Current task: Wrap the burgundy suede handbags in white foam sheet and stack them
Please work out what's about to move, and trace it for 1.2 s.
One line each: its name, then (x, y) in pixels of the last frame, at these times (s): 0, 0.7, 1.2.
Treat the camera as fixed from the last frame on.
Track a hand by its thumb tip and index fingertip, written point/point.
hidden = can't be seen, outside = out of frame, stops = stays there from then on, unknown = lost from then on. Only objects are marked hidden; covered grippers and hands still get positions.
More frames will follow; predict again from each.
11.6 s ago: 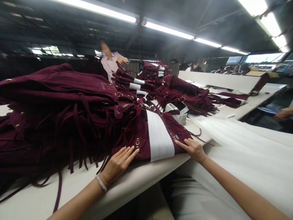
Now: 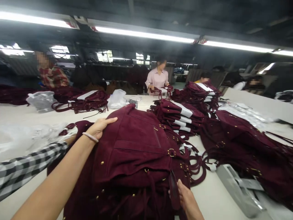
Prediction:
burgundy suede handbag: (136, 147) (186, 189) (180, 188)
left hand: (121, 122)/(119, 122) outside/(158, 207) (169, 200)/(150, 185)
right hand: (178, 181)/(171, 188) (222, 162)/(220, 166) (212, 200)/(214, 197)

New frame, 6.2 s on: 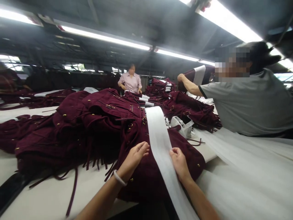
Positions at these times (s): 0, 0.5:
white foam sheet strip: (164, 156) (162, 162)
left hand: (147, 144)/(149, 144) (158, 149)/(156, 148)
right hand: (170, 150)/(171, 152) (172, 184)/(165, 178)

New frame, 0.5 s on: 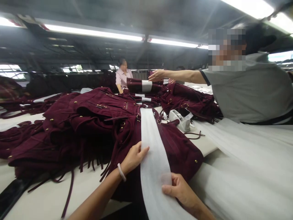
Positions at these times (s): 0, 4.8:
burgundy suede handbag: (158, 152) (166, 156)
left hand: (150, 148)/(150, 146) (154, 178)/(161, 174)

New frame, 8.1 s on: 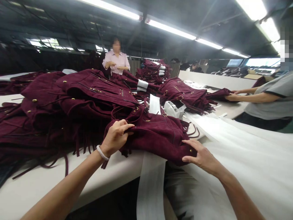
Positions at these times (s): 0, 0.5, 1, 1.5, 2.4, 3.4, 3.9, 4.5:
burgundy suede handbag: (153, 136) (155, 138) (157, 137) (157, 131) (154, 130) (154, 136) (154, 133) (153, 126)
left hand: (131, 131)/(135, 127) (130, 126)/(132, 123) (127, 132)/(132, 127) (130, 131)/(135, 129) (132, 136)/(137, 134) (129, 153)/(137, 148) (136, 147)/(137, 142) (137, 142)/(140, 142)
right hand: (183, 158)/(182, 143) (178, 159)/(184, 159) (185, 140)/(193, 140) (179, 129)/(178, 123) (172, 133)/(166, 130) (171, 161)/(170, 150) (175, 147)/(167, 141) (178, 136)/(167, 132)

